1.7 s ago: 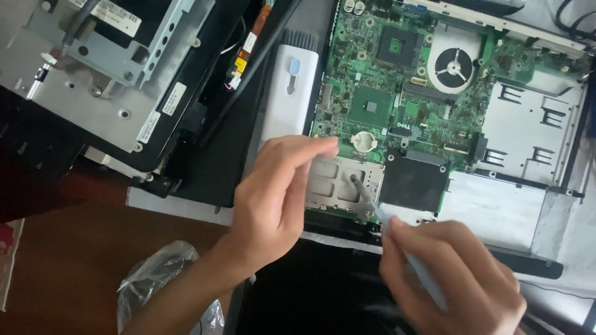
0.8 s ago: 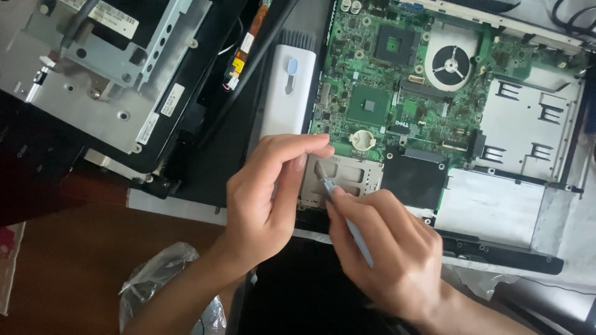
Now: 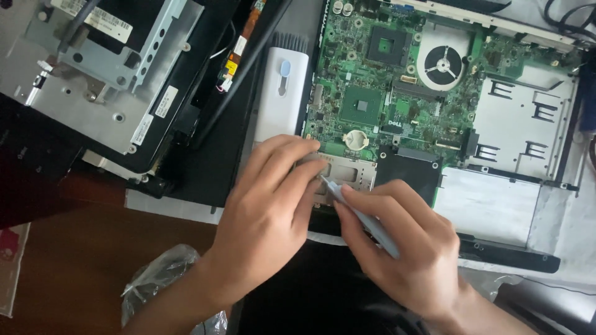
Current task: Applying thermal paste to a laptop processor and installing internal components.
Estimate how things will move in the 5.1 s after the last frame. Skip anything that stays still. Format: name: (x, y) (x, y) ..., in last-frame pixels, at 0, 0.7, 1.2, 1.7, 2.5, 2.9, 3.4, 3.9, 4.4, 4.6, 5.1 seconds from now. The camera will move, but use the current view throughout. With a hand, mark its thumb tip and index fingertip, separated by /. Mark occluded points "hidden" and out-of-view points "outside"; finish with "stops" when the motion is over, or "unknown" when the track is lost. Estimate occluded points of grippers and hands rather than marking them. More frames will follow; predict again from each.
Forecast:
light blue cleaning brush pen: (359, 214) (434, 208) (394, 175) (391, 171) (386, 165) (373, 138) (359, 136) (374, 129) (371, 119) (347, 123) (337, 110)
left hand: (318, 177)/(324, 161) (366, 215)/(368, 191) (374, 193)/(375, 171) (328, 147)/(343, 138) (311, 139)/(319, 116) (312, 141)/(318, 117) (311, 143)/(319, 118) (306, 141)/(318, 119) (296, 142)/(314, 120) (293, 140)/(308, 116) (287, 138)/(286, 103)
right hand: (340, 208)/(344, 192) (416, 210)/(408, 201) (383, 188)/(379, 152) (402, 186)/(382, 161) (401, 179)/(359, 169) (399, 150)/(357, 169) (376, 143)/(341, 164) (393, 147)/(355, 170) (399, 122)/(354, 141) (371, 133)/(331, 150) (362, 132)/(323, 160)

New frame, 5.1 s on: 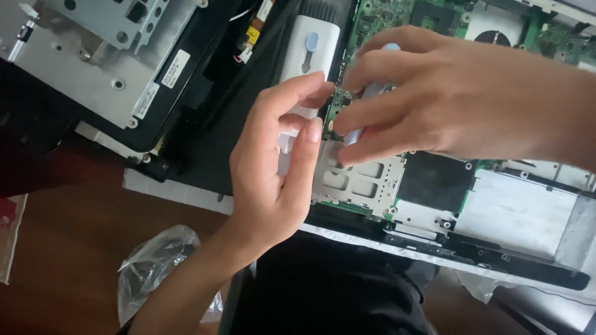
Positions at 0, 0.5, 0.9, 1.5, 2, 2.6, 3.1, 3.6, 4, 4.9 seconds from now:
light blue cleaning brush pen: (369, 98) (365, 110) (344, 116) (299, 193) (304, 167) (315, 167) (301, 170) (310, 153) (316, 157) (327, 146)
left hand: (317, 126)/(319, 84) (312, 125)/(311, 77) (351, 137)/(355, 100) (320, 200)/(358, 183) (292, 166)/(327, 173) (313, 166)/(339, 175) (304, 191)/(331, 181) (307, 165)/(342, 160) (317, 165)/(343, 161) (325, 146)/(340, 131)
right hand: (394, 124)/(348, 153) (406, 128)/(347, 140) (369, 131)/(371, 99) (437, 87)/(435, 74) (436, 89)/(429, 80) (436, 94)/(428, 82) (435, 96)/(429, 86) (436, 99)/(429, 88) (435, 101)/(427, 89) (441, 98)/(428, 89)

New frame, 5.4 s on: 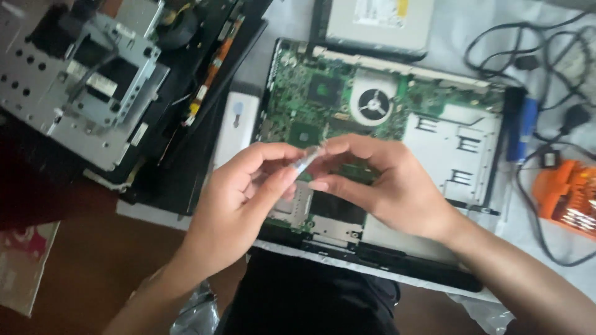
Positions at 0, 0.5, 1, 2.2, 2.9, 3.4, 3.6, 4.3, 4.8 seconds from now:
light blue cleaning brush pen: (298, 167) (278, 21) (246, 77) (263, 61) stops
left hand: (293, 176)/(303, 156) (287, 45)/(277, 24) (230, 105)/(225, 100) (274, 138)/(268, 117) (167, 185)/(167, 179) (272, 140)/(275, 137) (298, 138)/(302, 131) (287, 133)/(295, 127) (284, 125)/(290, 122)
right hand: (316, 189)/(307, 161) (421, 136)/(421, 126) (449, 122)/(447, 121) (445, 116)/(438, 124) (445, 148)/(447, 139) (564, 148)/(570, 145) (583, 169)/(587, 160) (562, 172)/(538, 143) (321, 149)/(311, 143)

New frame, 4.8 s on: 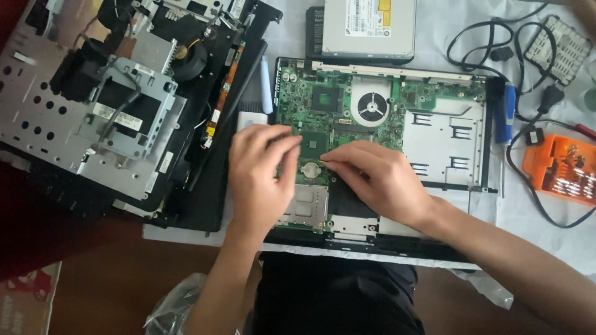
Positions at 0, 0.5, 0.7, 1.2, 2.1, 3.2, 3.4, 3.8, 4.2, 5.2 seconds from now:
silver coin cell battery: (321, 162) (327, 149) (329, 147) (327, 150) (320, 161) (312, 170) (314, 169) (315, 169) hidden hidden
left hand: (295, 143)/(300, 140) (293, 151)/(303, 147) (301, 149)/(295, 149) (277, 159)/(303, 152) (295, 176)/(310, 159) (304, 167)/(309, 164) (307, 167)/(311, 164) (308, 170)/(318, 160) (316, 183)/(331, 167) (317, 167)/(325, 160)
right hand: (331, 161)/(321, 156) (336, 151)/(328, 147) (337, 147)/(328, 143) (334, 150)/(328, 146) (329, 162)/(321, 159) (320, 174)/(319, 170) (322, 175)/(323, 171) (323, 175)/(323, 173) (324, 175)/(324, 174) (385, 173)/(376, 166)

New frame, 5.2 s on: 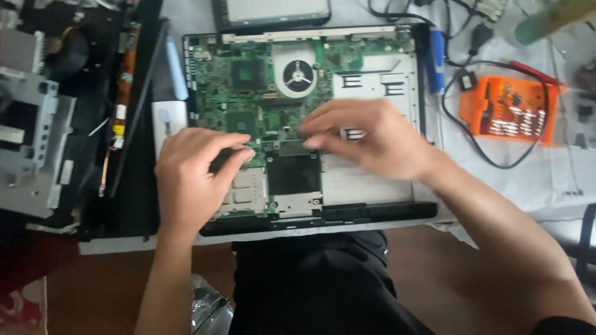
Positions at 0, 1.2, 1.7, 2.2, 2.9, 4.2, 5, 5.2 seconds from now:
gray metal bracket with black center and label: (19, 126) (19, 126) (19, 126) (19, 126) (19, 126) (19, 126) (91, 124) (193, 142)
black laptop speakers with cable: outside outside outside outside outside outside (19, 71) (45, 77)
right hand: (309, 143)/(299, 137) (384, 88)/(398, 120) (406, 70)/(406, 106) (513, 86)/(515, 88) (511, 102)/(509, 92) (364, 115)/(351, 105) (367, 119)/(353, 110) (361, 121)/(347, 110)

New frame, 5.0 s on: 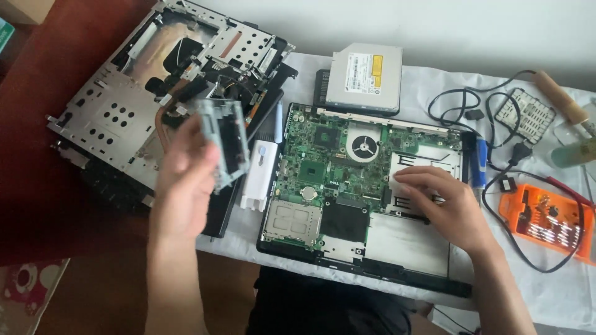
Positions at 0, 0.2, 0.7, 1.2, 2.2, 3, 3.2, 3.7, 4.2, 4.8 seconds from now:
gray metal bracket with black center and label: (224, 141) (283, 169) (391, 259) (330, 149) (324, 147) stops
black laptop speakers with cable: (200, 102) (220, 109) (350, 179) (436, 187) (419, 201) (406, 208) (437, 237) (448, 239) (424, 239) (454, 245)
left hand: (218, 151)/(223, 116) (299, 196)/(295, 146) (385, 297)/(406, 226) (338, 172)/(342, 121) (429, 250)/(421, 218) (403, 250)/(399, 226) (430, 277)/(442, 263) (441, 274)/(450, 260) (431, 273)/(450, 249) (451, 298)/(458, 289)
right hand: (407, 192)/(396, 182) (402, 190)/(392, 179) (384, 172)/(366, 163) (482, 187)/(451, 185) (435, 186)/(417, 183) (443, 188)/(433, 177) (440, 196)/(435, 177) (470, 274)/(444, 255) (466, 260)/(447, 217) (463, 191)/(455, 181)

